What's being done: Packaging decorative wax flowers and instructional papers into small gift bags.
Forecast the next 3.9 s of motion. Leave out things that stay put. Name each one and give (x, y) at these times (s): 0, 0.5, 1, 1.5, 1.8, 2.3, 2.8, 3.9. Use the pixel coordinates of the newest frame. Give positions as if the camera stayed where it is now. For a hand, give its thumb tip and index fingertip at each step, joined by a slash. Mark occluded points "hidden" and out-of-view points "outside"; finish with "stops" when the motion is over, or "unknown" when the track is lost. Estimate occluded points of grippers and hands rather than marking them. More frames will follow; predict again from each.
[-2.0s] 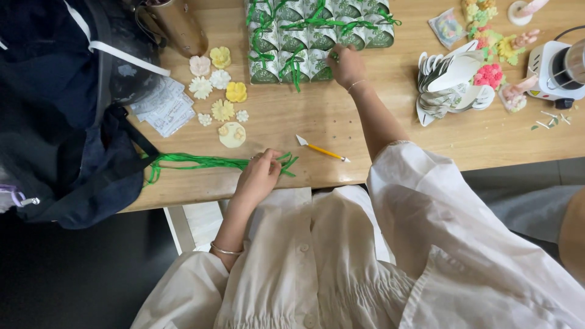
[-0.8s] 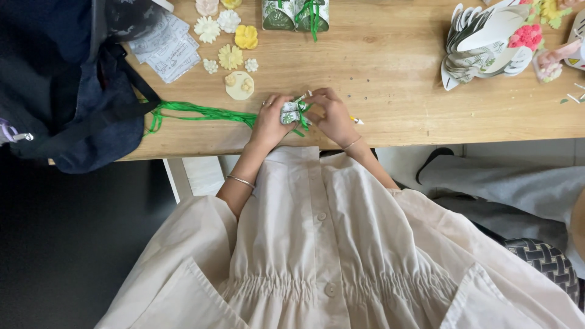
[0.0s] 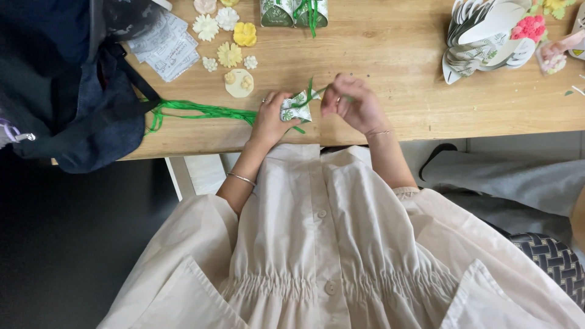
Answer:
green and white leaf-print gift box: (295, 108) (297, 108) (302, 112) (301, 125) (300, 124) (305, 125) (307, 129) (308, 124)
left hand: (298, 122)/(290, 96) (299, 121)/(291, 96) (307, 126)/(295, 105) (297, 114)/(301, 103) (300, 114)/(303, 107) (307, 117)/(302, 111) stops
right hand: (336, 84)/(332, 92) (318, 112)/(315, 107) (307, 108)/(312, 106) (305, 113)/(311, 109) (305, 113)/(313, 111) (311, 109)/(319, 109) (312, 109)/(316, 104) (313, 105)/(313, 94)

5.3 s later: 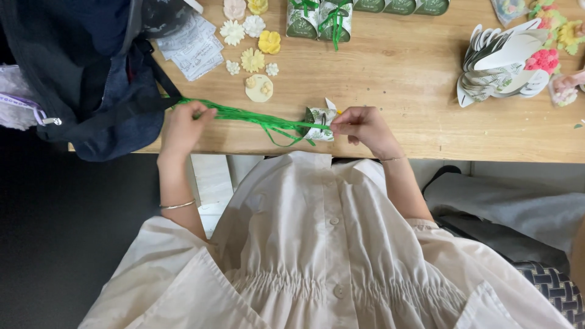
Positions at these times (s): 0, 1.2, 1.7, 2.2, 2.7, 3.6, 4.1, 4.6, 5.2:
green and white leaf-print gift box: (319, 124) (324, 124) (323, 122) (311, 126) (308, 125) (318, 116) (324, 113) (329, 143) (329, 143)
pink wax flower: hidden hidden hidden hidden hidden (319, 119) (320, 119) (322, 108) (335, 86)
clear plastic bag with instruction paper: hidden hidden hidden hidden hidden (319, 118) (321, 118) (323, 106) (336, 84)
left hand: (221, 113)/(215, 115) (320, 131)/(320, 119) (320, 129)/(317, 113) (301, 140)/(306, 124) (304, 139)/(308, 120) (305, 139)/(311, 120) (305, 140)/(312, 120) (315, 119)/(310, 99) (320, 96)/(322, 77)
right hand: (335, 128)/(334, 125) (333, 114)/(333, 113) (339, 116)/(338, 115) (311, 126)/(321, 108) (316, 121)/(318, 115) (332, 112)/(331, 107) (323, 120)/(336, 106) (335, 100)/(337, 103) (360, 78)/(351, 74)

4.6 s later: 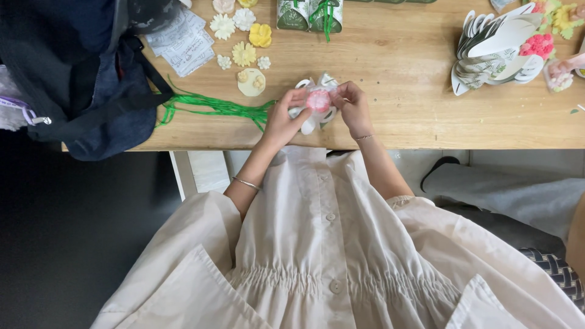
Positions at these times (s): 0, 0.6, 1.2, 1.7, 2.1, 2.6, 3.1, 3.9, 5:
pink wax flower: (318, 101) (330, 77) (321, 92) (312, 114) (308, 103) (298, 105) (294, 91) (310, 98) (332, 77)
clear plastic bag with instruction paper: (319, 99) (331, 75) (324, 85) (318, 111) (316, 107) (313, 104) (305, 93) (319, 98) (291, 83)
left hand: (312, 112)/(305, 92) (315, 87)/(317, 68) (307, 82)/(292, 47) (313, 109)/(316, 98) (311, 102)/(307, 84) (301, 104)/(296, 94) (290, 85)/(282, 73) (308, 89)/(302, 83) (280, 83)/(291, 67)
right hand: (332, 92)/(334, 94) (355, 67)/(346, 64) (336, 101)/(337, 55) (334, 99)/(327, 73) (334, 104)/(326, 94) (340, 98)/(334, 86) (334, 95)/(322, 90) (324, 103)/(318, 94) (349, 84)/(343, 74)

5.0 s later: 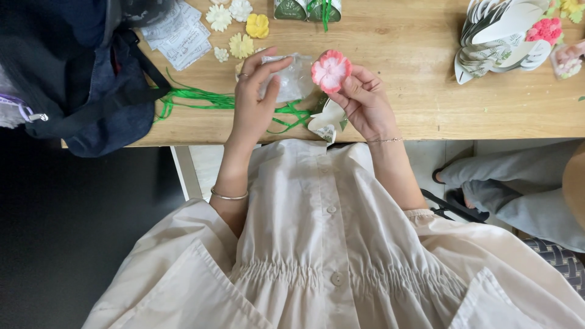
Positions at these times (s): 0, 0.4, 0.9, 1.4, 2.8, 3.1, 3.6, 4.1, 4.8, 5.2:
pink wax flower: (331, 71) (323, 77) (318, 78) (316, 75) (308, 88) (308, 87) (313, 87) (317, 81) stops
clear plastic bag with instruction paper: (289, 79) (298, 71) (296, 70) (295, 72) (314, 122) (314, 122) (311, 119) (313, 112) (291, 82) (292, 80)
left hand: (278, 79)/(289, 62) (328, 107)/(310, 54) (328, 104)/(310, 56) (326, 101)/(307, 55) (290, 66)/(314, 96) (292, 66)/(315, 88) (304, 78)/(314, 104) (318, 96)/(313, 103) (325, 101)/(303, 72) (325, 98)/(303, 66)
right hand: (348, 78)/(342, 68) (339, 83)/(333, 65) (336, 87)/(331, 59) (330, 97)/(328, 60) (329, 83)/(321, 83) (330, 83)/(322, 80) (338, 73)/(322, 79) (340, 73)/(321, 67) (344, 73)/(329, 67) (337, 80)/(327, 66)

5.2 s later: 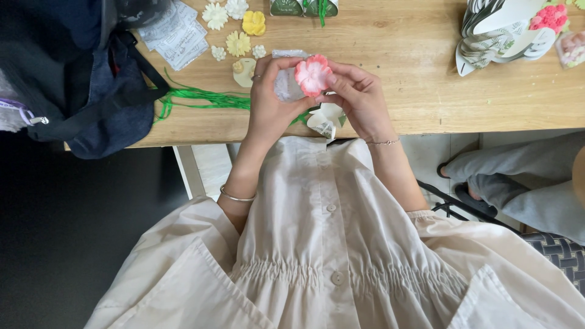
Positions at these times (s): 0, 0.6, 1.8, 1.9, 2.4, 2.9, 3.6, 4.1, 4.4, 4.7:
clear plastic bag with instruction paper: (288, 79) (299, 72) (300, 78) (299, 78) (303, 100) (303, 108) stops
left hand: (322, 96)/(298, 65) (324, 97)/(313, 59) (326, 94)/(311, 72) (323, 91)/(310, 75) (304, 81)/(304, 76) (291, 73)/(306, 80) (292, 72)/(307, 82) (294, 73)/(304, 79) (296, 77)/(304, 78) (298, 81)/(304, 83)
right hand: (334, 78)/(324, 64) (315, 91)/(321, 61) (320, 93)/(328, 55) (318, 92)/(327, 53) (317, 97)/(327, 51) (313, 102)/(326, 54) (307, 105)/(321, 56) (309, 104)/(324, 56) (309, 103)/(334, 45) (304, 109)/(323, 56)

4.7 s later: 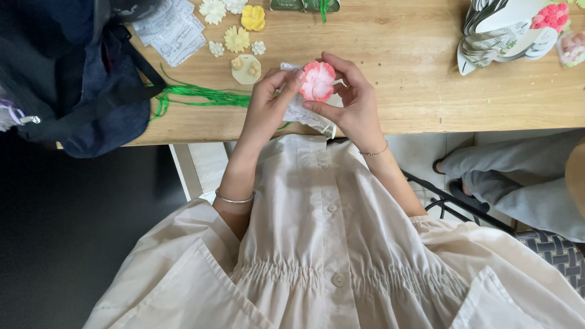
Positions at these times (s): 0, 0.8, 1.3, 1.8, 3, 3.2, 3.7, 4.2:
pink wax flower: (317, 81) (282, 47) (274, 45) stops
clear plastic bag with instruction paper: (301, 106) (233, 116) (242, 110) (292, 107) (296, 120) (295, 122) (294, 119) (303, 123)
left hand: (300, 78)/(306, 80) (227, 117)/(220, 105) (237, 112)/(227, 100) (283, 108)/(275, 88) (295, 123)/(288, 102) (290, 115)/(281, 104) (293, 111)/(280, 103) (299, 116)/(286, 114)
right hand: (305, 106)/(326, 53) (281, 64)/(288, 33) (277, 61)/(290, 26) (313, 93)/(312, 87) (306, 129)/(304, 118) (309, 115)/(301, 112) (312, 111)/(305, 103) (329, 92)/(337, 83)

